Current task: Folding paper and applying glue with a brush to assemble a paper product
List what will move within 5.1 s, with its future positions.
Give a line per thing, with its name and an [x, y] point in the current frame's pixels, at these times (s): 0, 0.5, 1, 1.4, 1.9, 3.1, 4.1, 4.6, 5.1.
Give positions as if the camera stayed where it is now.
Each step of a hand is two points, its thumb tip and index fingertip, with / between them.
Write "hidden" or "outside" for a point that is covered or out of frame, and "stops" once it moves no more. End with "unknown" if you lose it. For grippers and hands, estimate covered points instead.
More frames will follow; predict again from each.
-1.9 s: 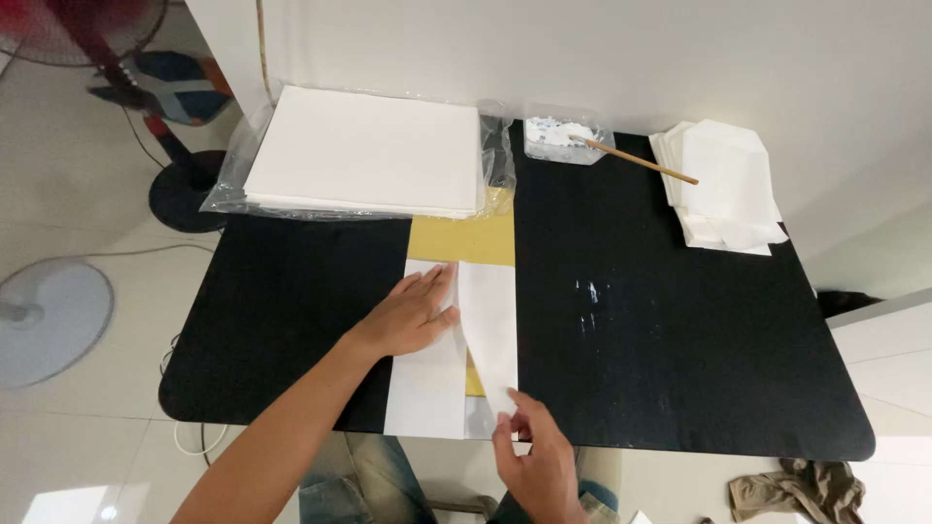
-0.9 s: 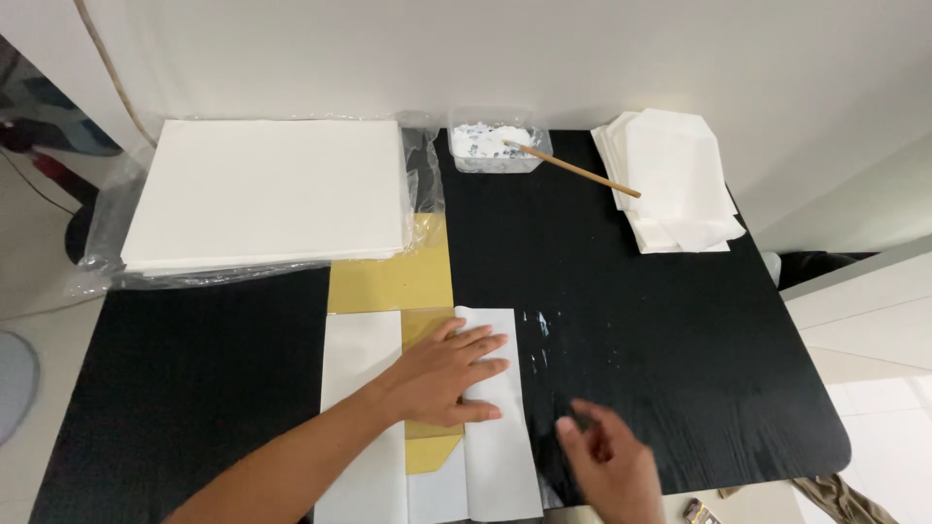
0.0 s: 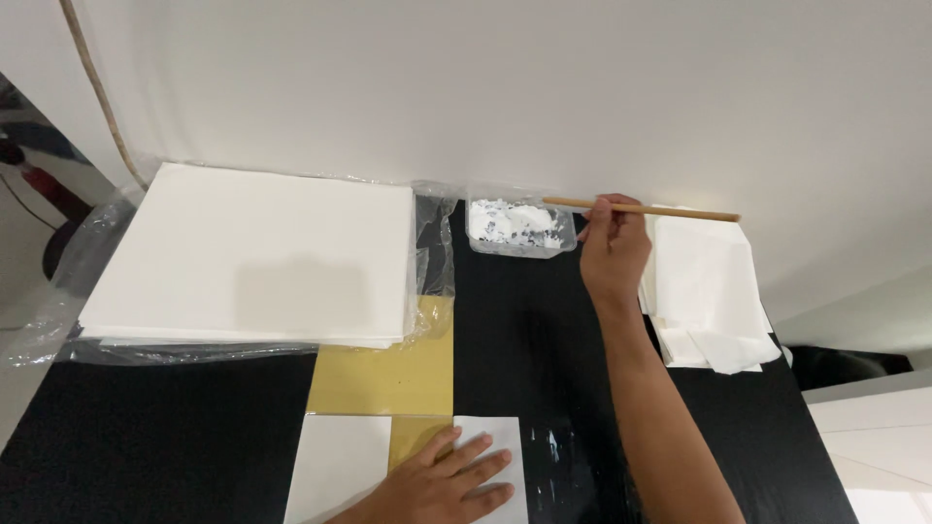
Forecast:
wooden-handled glue brush: [631, 208] [578, 201] [569, 198] [666, 344] outside outside outside outside outside
left hand: [486, 512]/[504, 494] [483, 514]/[511, 488] [480, 515]/[512, 486] outside/[505, 480] outside/[500, 467] outside/[499, 459] outside/[500, 462] stops
right hand: [605, 200]/[600, 203] [559, 201]/[557, 204] [551, 197]/[549, 199] [654, 323]/[651, 322] outside outside/[551, 518] [560, 520]/[562, 495] [563, 521]/[567, 503] outside/[559, 514]

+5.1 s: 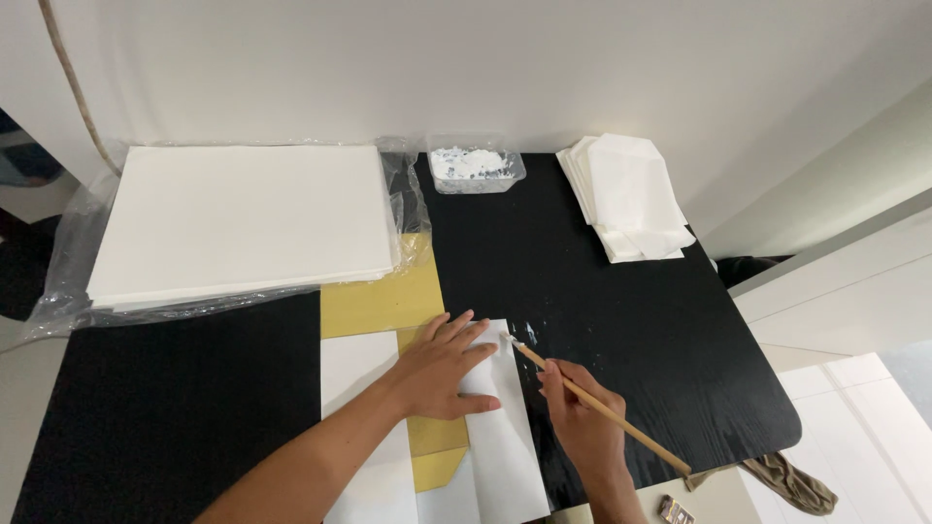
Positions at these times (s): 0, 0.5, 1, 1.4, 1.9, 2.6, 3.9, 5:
wooden-handled glue brush: [596, 403] [579, 399] [596, 410] [589, 407] [589, 402] [594, 422] [587, 405] [614, 423]
right hand: [546, 369]/[548, 364] [536, 367]/[538, 355] [552, 373]/[552, 363] [545, 374]/[545, 372] [544, 372]/[543, 368] [553, 392]/[542, 381] [549, 378]/[537, 368] [562, 397]/[554, 401]

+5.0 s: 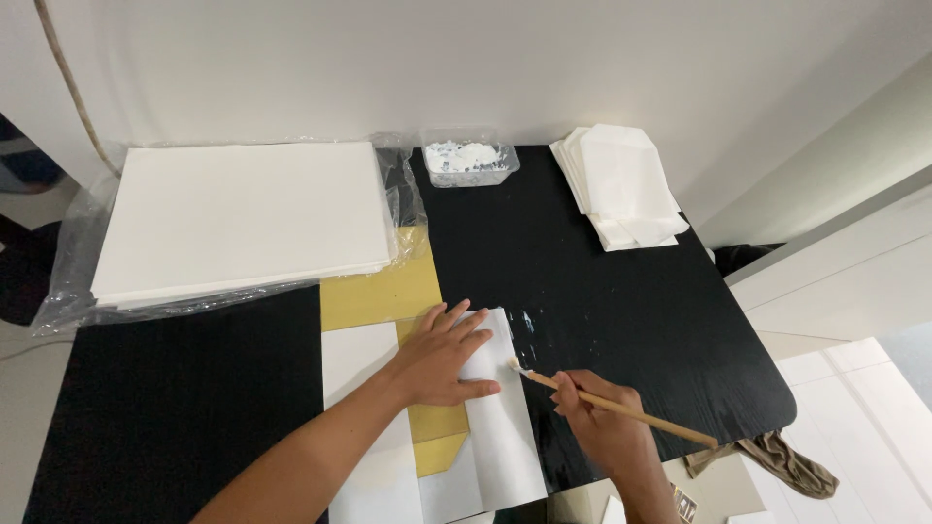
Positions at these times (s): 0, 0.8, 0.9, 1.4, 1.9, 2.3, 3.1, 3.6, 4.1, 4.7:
wooden-handled glue brush: [610, 405] [623, 443] [629, 442] [627, 450] [621, 477] [646, 514] outside [593, 504] [593, 521] outside
right hand: [559, 381]/[551, 385] [573, 419]/[559, 412] [577, 403]/[565, 384] [577, 418]/[563, 420] [573, 441]/[562, 423] [589, 478]/[579, 468] [645, 523]/[629, 495] [560, 467]/[563, 449] [563, 484]/[562, 470] outside

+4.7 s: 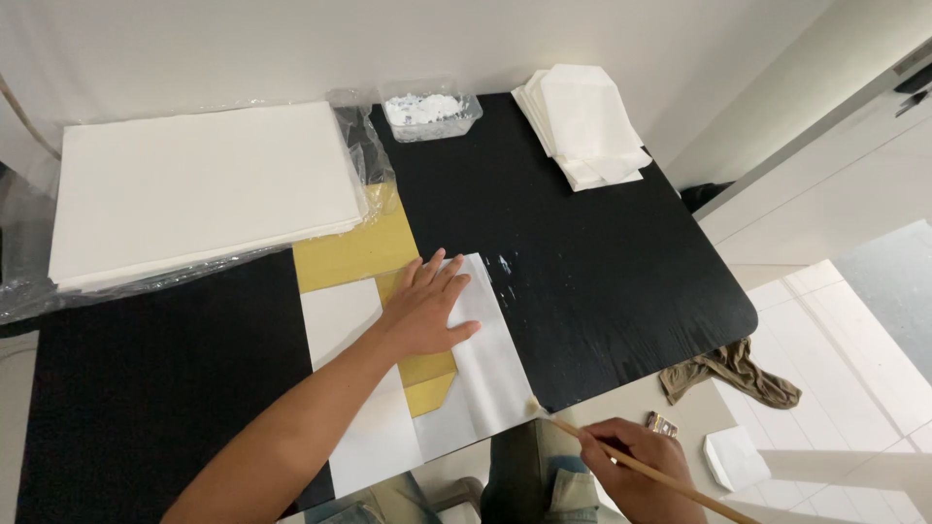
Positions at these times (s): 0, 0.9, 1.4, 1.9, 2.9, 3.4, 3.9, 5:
wooden-handled glue brush: [641, 467] [470, 46] [457, 37] [454, 45] [599, 168] [661, 384] [640, 389] [650, 400]
right hand: [583, 442]/[583, 441] [437, 69]/[441, 71] [428, 60]/[433, 68] [427, 70]/[432, 75] [560, 166]/[554, 162] [578, 363]/[576, 359] [569, 376]/[560, 369] [572, 395]/[567, 391]

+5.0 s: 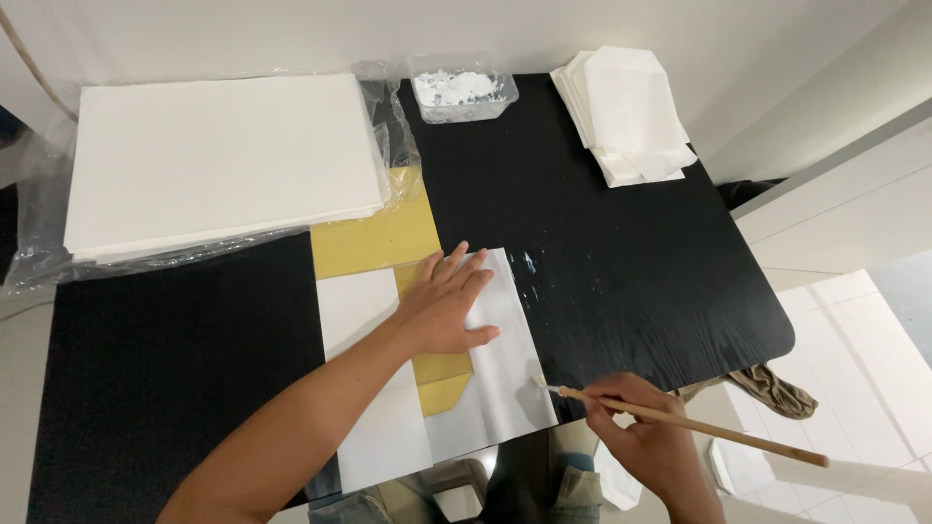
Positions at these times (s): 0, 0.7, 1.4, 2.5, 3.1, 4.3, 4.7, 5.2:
wooden-handled glue brush: [671, 418] [630, 408] [618, 372] [674, 468] [655, 456] [614, 385] [659, 434] [715, 418]
right hand: [588, 404]/[583, 399] [567, 364]/[563, 362] [556, 337]/[556, 321] [594, 442]/[590, 453] [583, 417]/[578, 403] [552, 345]/[547, 337] [584, 405]/[576, 414] [618, 394]/[611, 398]

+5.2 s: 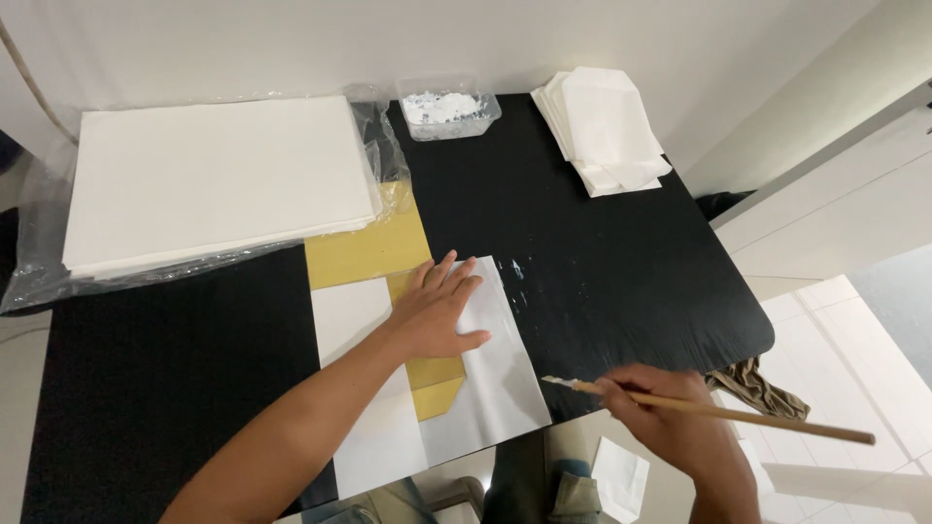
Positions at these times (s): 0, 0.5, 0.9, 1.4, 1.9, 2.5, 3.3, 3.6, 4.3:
wooden-handled glue brush: [698, 409] [593, 342] [627, 383] [652, 406] [585, 283] [583, 265] [575, 248] [569, 248] [586, 309]
right hand: [606, 391]/[600, 396] [529, 318]/[525, 312] [556, 368]/[553, 385] [584, 429]/[595, 451] [537, 313]/[546, 329] [521, 285]/[531, 299] [509, 254]/[518, 267] [504, 244]/[512, 257] [518, 284]/[524, 289]

